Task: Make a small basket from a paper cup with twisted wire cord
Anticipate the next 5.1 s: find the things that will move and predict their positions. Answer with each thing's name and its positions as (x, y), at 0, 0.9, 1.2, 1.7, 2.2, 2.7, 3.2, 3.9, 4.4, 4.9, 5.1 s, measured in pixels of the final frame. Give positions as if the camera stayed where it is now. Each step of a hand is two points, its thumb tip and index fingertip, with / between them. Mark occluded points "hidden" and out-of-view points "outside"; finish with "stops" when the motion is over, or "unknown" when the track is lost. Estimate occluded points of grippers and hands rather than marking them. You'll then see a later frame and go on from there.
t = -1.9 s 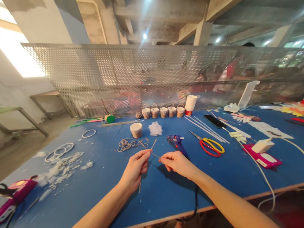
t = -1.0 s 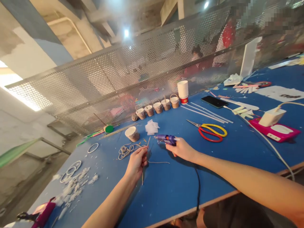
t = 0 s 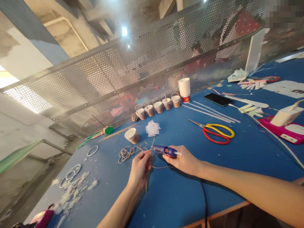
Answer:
blue hot glue gun: (167, 151) (166, 153) (166, 153) (167, 151) (168, 149) (170, 145) (170, 147) (168, 148) (169, 147) (166, 153) (166, 150)
right hand: (164, 155)/(169, 161) (164, 156)/(169, 161) (164, 157)/(170, 162) (165, 154)/(170, 160) (166, 154)/(170, 159) (167, 150)/(173, 155) (167, 152)/(173, 157) (166, 153)/(171, 158) (166, 153)/(172, 159) (164, 158)/(171, 162) (165, 155)/(171, 160)

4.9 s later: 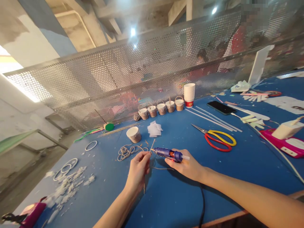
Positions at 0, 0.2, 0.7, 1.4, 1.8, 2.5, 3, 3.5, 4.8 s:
blue hot glue gun: (170, 154) (171, 151) (172, 153) (176, 141) (174, 146) (174, 170) stops
twine-wrapped wire piece: (150, 151) (151, 151) (150, 151) (149, 152) (146, 152) (154, 157) (157, 161) (160, 165) (159, 163)
left hand: (153, 152)/(151, 156) (153, 152)/(151, 157) (151, 153)/(149, 158) (150, 155)/(149, 158) (148, 154)/(147, 156) (154, 160)/(156, 163) (155, 163)/(160, 167) (156, 167)/(161, 171) (157, 166)/(163, 167)
right hand: (167, 158)/(173, 163) (168, 156)/(174, 162) (168, 157)/(174, 163) (172, 143)/(175, 152) (174, 147)/(176, 145) (152, 166)/(153, 159) (160, 157)/(161, 164) (161, 156)/(164, 160) (163, 159)/(163, 164)

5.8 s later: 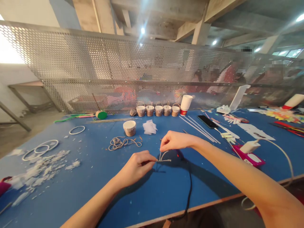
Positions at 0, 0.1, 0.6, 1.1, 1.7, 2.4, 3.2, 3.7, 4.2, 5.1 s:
twine-wrapped wire piece: (159, 161) (157, 156) (155, 154) (151, 146) (152, 148) (157, 154) (152, 147) (150, 149) (149, 147) (149, 151)
left hand: (153, 161)/(158, 164) (152, 158)/(156, 161) (150, 156)/(155, 158) (148, 150)/(151, 152) (149, 152)/(153, 153) (150, 157)/(156, 158) (150, 149)/(153, 150) (152, 153)/(151, 156) (148, 151)/(152, 150) (152, 153)/(151, 150)
right hand: (162, 151)/(162, 153) (163, 152)/(164, 155) (161, 149)/(161, 153) (163, 153)/(164, 157) (162, 148)/(162, 152) (160, 146)/(160, 150) (156, 154)/(156, 159) (156, 155)/(154, 159) (157, 156)/(155, 160) (164, 162)/(160, 167)

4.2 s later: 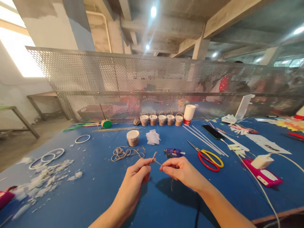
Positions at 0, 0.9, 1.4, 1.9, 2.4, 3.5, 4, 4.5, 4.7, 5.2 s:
blue hot glue gun: (174, 153) (174, 153) (176, 155) (169, 162) (170, 165) (170, 166) (173, 164) stops
left hand: (151, 164)/(156, 162) (156, 166)/(155, 162) (152, 161)/(150, 160) (152, 160)/(151, 159) (153, 162)/(153, 161) stops
right hand: (161, 169)/(158, 173) (168, 176)/(165, 181) (181, 161)/(182, 161) (168, 166)/(171, 172) (168, 169)/(172, 175) stops

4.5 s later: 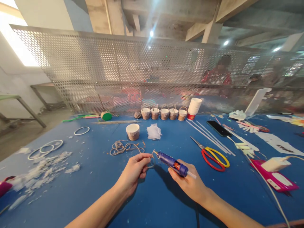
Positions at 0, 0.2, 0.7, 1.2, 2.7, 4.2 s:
blue hot glue gun: (173, 163) (173, 162) (174, 163) (172, 164) (179, 152) (179, 152)
twine-wrapped wire piece: (152, 155) (151, 155) (152, 155) (152, 155) (148, 159) (154, 170)
left hand: (153, 159)/(153, 158) (153, 159)/(153, 158) (153, 159)/(153, 159) (152, 159)/(152, 158) (150, 163)/(149, 161) (148, 173)/(155, 174)
right hand: (170, 169)/(174, 177) (171, 168)/(175, 176) (171, 168)/(175, 175) (170, 170)/(175, 177) (154, 170)/(153, 157) (158, 169)/(157, 173)

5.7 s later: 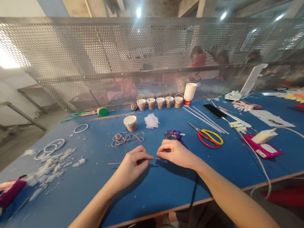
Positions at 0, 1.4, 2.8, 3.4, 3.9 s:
twine-wrapped wire piece: (154, 158) (153, 152) (154, 152) (151, 149) (154, 152)
left hand: (148, 159)/(155, 161) (146, 156)/(152, 154) (146, 156)/(152, 153) stops

